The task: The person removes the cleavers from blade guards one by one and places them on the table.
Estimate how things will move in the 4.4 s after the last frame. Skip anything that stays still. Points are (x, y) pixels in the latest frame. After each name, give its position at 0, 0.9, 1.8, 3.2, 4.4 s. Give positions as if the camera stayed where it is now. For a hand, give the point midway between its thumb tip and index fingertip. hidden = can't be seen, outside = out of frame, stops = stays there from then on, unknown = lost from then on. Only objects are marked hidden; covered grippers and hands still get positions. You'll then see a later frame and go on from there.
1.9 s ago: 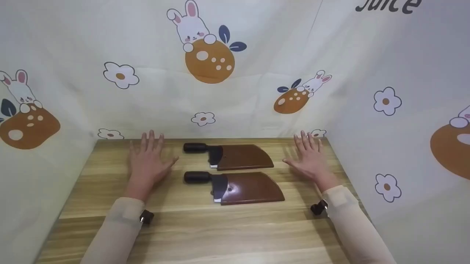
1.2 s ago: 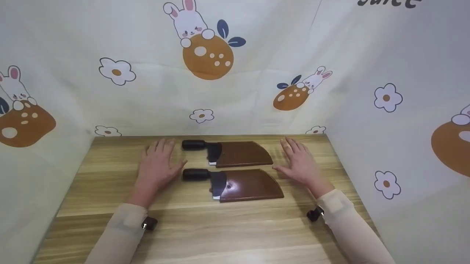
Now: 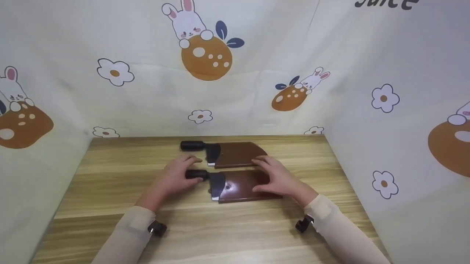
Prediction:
right hand: (250, 177) (231, 191) stops

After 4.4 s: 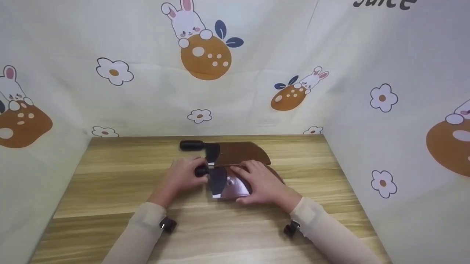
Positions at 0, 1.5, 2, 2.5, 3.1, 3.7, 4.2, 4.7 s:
black-handled cleaver: (218, 180) (213, 182) (214, 181) (213, 181) (211, 181) (208, 181) (208, 182) (200, 182)
brown leather blade guard: (246, 183) (252, 183) (252, 183) (252, 183) (253, 183) (256, 183) (257, 183) (267, 180)
left hand: (205, 175) (197, 175) (197, 175) (196, 176) (194, 175) (190, 174) (190, 176) (179, 175)
right hand: (231, 186) (238, 185) (238, 185) (239, 186) (239, 185) (242, 185) (242, 185) (253, 181)

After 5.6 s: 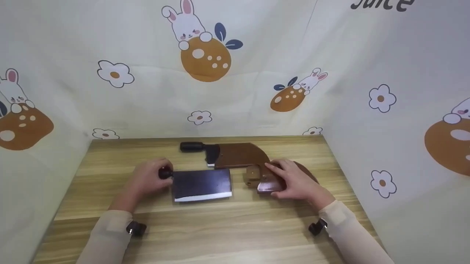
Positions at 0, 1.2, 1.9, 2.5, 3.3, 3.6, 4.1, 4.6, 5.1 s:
brown leather blade guard: (278, 180) (275, 186) (267, 185) stops
left hand: (169, 177) (168, 182) (167, 178) (181, 158) (202, 147) stops
right hand: (267, 181) (265, 188) (266, 184) (256, 167) (234, 156) (228, 157) (221, 159) stops

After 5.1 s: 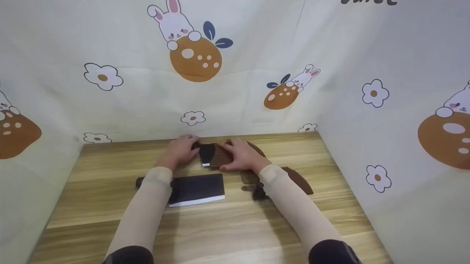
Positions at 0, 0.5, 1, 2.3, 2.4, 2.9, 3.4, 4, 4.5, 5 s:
brown leather blade guard: (227, 156) (231, 157) (232, 157) (234, 157) (234, 156) (238, 156) stops
right hand: (216, 158) (218, 159) (219, 159) (220, 159) (220, 158) (225, 158) stops

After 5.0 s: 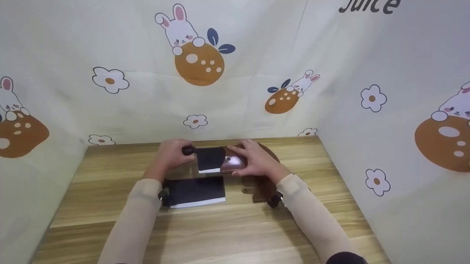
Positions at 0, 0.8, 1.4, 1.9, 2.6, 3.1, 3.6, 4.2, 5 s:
black-handled cleaver: (208, 159) (208, 159) (208, 159) (208, 159) (199, 158) (188, 159) (185, 159) (184, 161) (184, 163)
brown leather blade guard: (241, 160) (242, 159) (241, 159) (242, 160) (253, 157) (265, 154) (267, 152) (266, 155) (263, 158)
left hand: (191, 154) (191, 153) (191, 154) (191, 154) (180, 153) (168, 155) stops
right hand: (227, 162) (228, 162) (228, 162) (229, 163) (240, 158) (254, 156) (256, 154) (255, 156) (252, 159)

